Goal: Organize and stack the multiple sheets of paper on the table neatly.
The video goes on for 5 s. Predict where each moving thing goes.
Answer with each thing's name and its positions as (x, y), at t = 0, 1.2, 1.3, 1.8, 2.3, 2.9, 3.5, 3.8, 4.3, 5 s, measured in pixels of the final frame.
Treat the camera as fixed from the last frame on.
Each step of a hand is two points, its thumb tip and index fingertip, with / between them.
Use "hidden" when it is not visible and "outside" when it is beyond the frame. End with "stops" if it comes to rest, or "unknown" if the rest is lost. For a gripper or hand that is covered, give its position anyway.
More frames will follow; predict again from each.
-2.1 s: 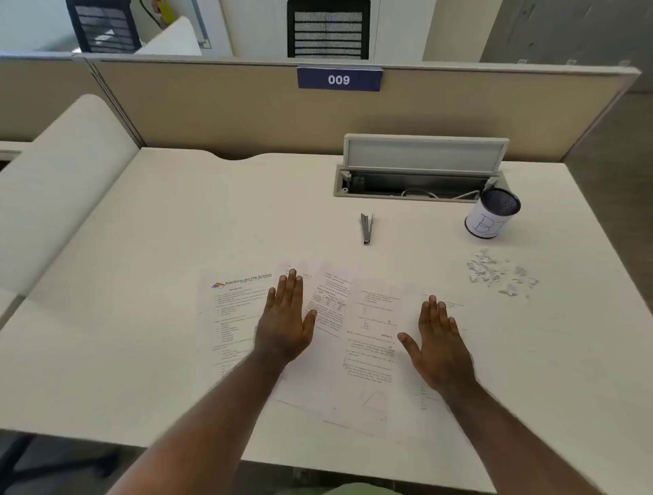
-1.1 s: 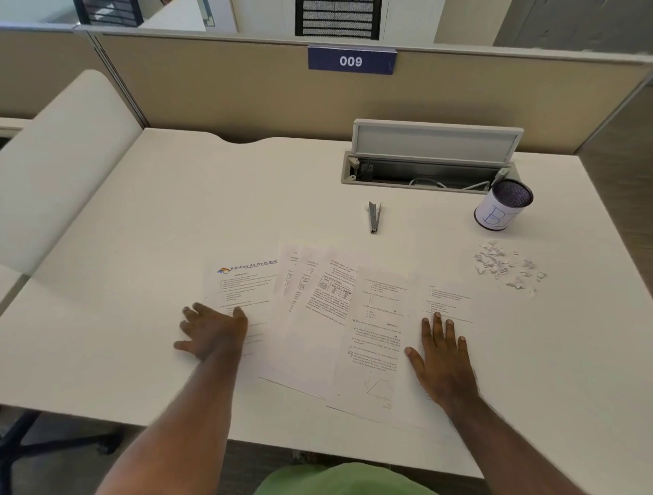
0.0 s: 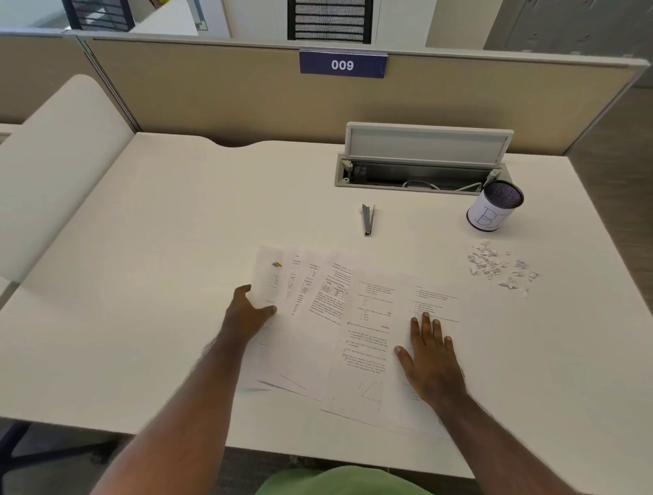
stack of printed paper sheets: (349, 337) (377, 346) (381, 348) (376, 348) (379, 316) (377, 279) (373, 238) (372, 254) (370, 250) (370, 257)
left hand: (278, 310)/(252, 291) (321, 321)/(319, 314) (330, 323)/(327, 315) (343, 337)/(345, 323) (348, 305)/(349, 290) (331, 275)/(340, 255) (319, 243)/(330, 233) (318, 257)/(329, 243) (321, 257)/(334, 244) (321, 265)/(334, 254)
right hand: (402, 346)/(417, 321) (421, 346)/(449, 329) (416, 346)/(442, 328) (404, 343)/(425, 321) (428, 313)/(422, 301) (418, 282)/(423, 264) (420, 257)/(420, 248) (409, 264)/(411, 255) (406, 264)/(405, 262) (406, 271)/(403, 271)

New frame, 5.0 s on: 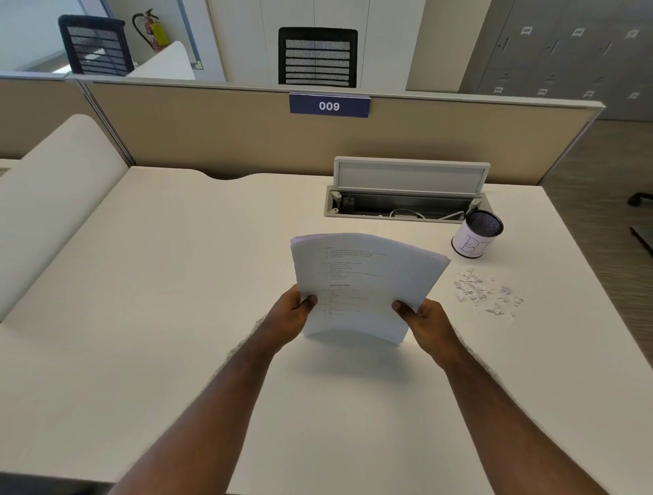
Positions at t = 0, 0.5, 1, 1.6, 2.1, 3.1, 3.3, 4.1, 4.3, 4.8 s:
stack of printed paper sheets: (359, 288) (335, 271) (338, 278) (356, 300) (355, 299) (356, 303) (358, 301) (369, 294) (360, 288) (357, 274)
left hand: (311, 296)/(324, 285) (299, 290)/(308, 278) (316, 306)/(315, 291) (284, 283)/(286, 273) (282, 298)/(293, 288) (278, 298)/(290, 296) (275, 277)/(283, 280) (315, 283)/(306, 260) (311, 282)/(317, 274) (303, 273)/(314, 261)
right hand: (394, 301)/(392, 302) (411, 305)/(407, 306) (401, 297)/(394, 291) (423, 305)/(418, 297) (413, 319)/(413, 313) (416, 328)/(418, 316) (441, 318)/(425, 313) (396, 311)/(393, 308) (389, 305)/(385, 303) (397, 285)/(394, 285)

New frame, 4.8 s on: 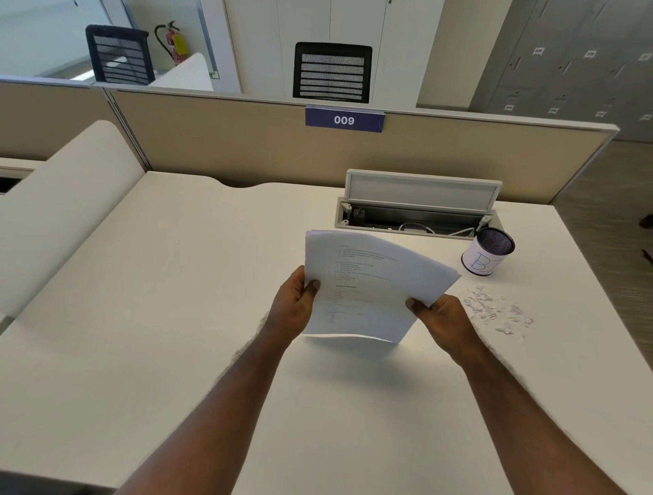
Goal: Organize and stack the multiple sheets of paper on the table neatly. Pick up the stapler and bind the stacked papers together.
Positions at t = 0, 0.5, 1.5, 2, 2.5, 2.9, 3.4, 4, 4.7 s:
stack of printed paper sheets: (367, 288) (363, 290) (364, 290) (365, 292) (364, 285) (362, 300) (347, 326) (317, 352) (301, 350)
left hand: (314, 284)/(325, 272) (308, 293)/(321, 280) (306, 255)/(305, 229) (307, 240)/(320, 225) (306, 236)/(300, 209) (302, 280)/(311, 280) (301, 289)/(311, 291) (280, 307)/(290, 312) (265, 321)/(275, 327)
right hand: (408, 301)/(404, 300) (401, 302)/(396, 305) (402, 302)/(397, 303) (402, 302)/(397, 301) (401, 297)/(397, 300) (399, 300)/(393, 305) (386, 323)/(381, 316) (404, 294)/(399, 299) (357, 267)/(366, 258)

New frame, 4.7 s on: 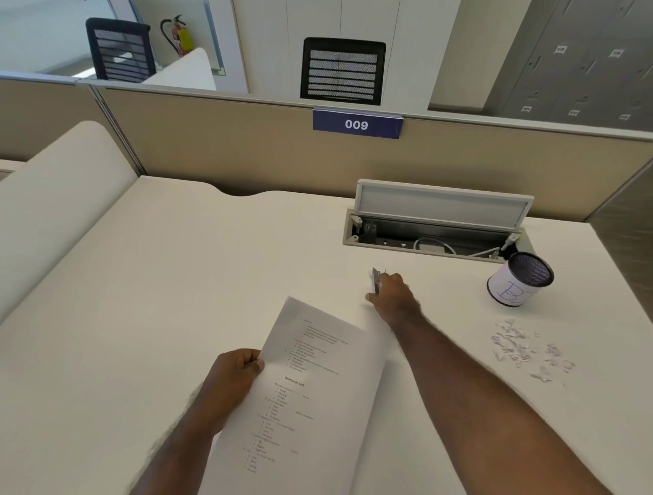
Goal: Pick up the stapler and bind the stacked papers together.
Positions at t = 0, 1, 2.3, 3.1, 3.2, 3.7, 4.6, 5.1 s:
stack of printed paper sheets: (301, 403) (308, 404) (340, 416) (327, 412) (319, 409) (292, 409) (307, 390) (361, 376)
small metal stapler: (377, 282) (388, 265) (364, 317) (365, 294) (377, 280) (401, 319) hidden hidden
left hand: (259, 366)/(271, 374) (268, 355)/(281, 364) (296, 359)/(309, 370) (284, 360)/(297, 372) (277, 360)/(291, 373) (249, 370)/(263, 375) (249, 349)/(265, 350) (286, 328)/(297, 314)
right hand: (368, 295)/(379, 283) (386, 259)/(374, 267) (347, 318)/(351, 318) (359, 287)/(359, 297) (370, 273)/(371, 287) (386, 300)/(397, 314) (413, 290)/(400, 300) (406, 352)/(396, 346)

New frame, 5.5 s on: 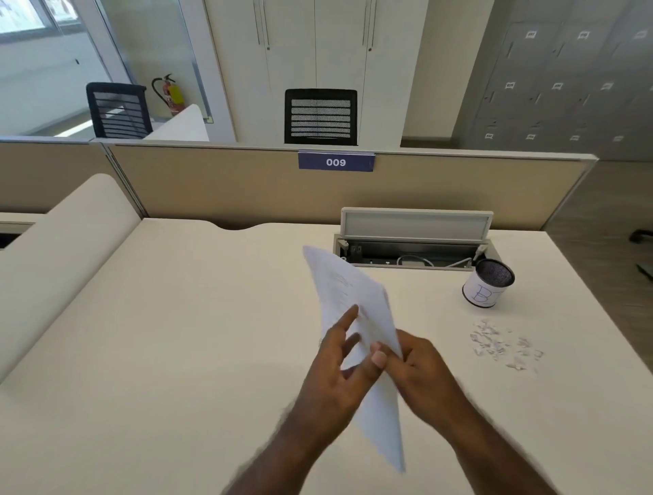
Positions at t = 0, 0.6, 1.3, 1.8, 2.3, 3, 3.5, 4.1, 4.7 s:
stack of printed paper sheets: (362, 332) (342, 350) (378, 356) (361, 411) (357, 411) (372, 406) (321, 400) (297, 403) (311, 396)
small metal stapler: hidden hidden hidden hidden hidden hidden (374, 327) (382, 324) (404, 319)
left hand: (380, 353)/(360, 307) (304, 336)/(320, 329) (329, 318)/(322, 277) (353, 324)/(348, 301) (350, 335)/(343, 338) (343, 342)/(337, 352) (299, 346)/(300, 365) (290, 347)/(292, 368) (313, 334)/(319, 353)
right hand: (363, 351)/(354, 330) (398, 280)/(400, 261) (373, 311)/(361, 310) (363, 330)/(353, 330) (364, 335)/(353, 343) (365, 322)/(358, 333) (393, 342)/(395, 333) (383, 331)/(391, 309) (410, 331)/(412, 315)

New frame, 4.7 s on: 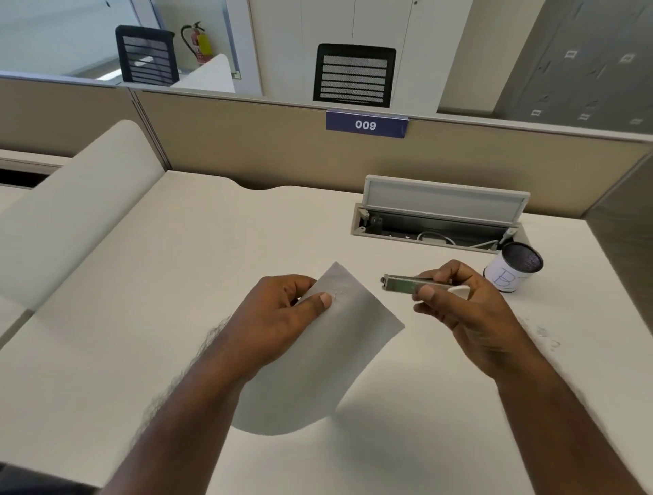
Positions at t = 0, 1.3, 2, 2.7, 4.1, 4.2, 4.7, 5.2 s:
stack of printed paper sheets: (318, 352) (321, 375) (314, 388) (317, 408) (352, 372) (350, 372) (335, 384) (326, 402)
small metal stapler: (423, 287) (413, 317) (406, 326) (401, 335) (413, 325) (413, 328) (409, 338) (436, 317)
left hand: (326, 293)/(330, 312) (352, 299)/(353, 315) (350, 302)/(351, 324) (349, 316)/(346, 335) (356, 302)/(358, 328) (357, 303)/(359, 329) (356, 307)/(357, 333) (366, 319)/(365, 344)
right hand: (428, 300)/(431, 285) (411, 322)/(407, 304) (397, 323)/(398, 311) (398, 344)/(389, 325) (403, 326)/(412, 314) (407, 328)/(413, 316) (408, 333)/(412, 319) (440, 320)/(435, 311)

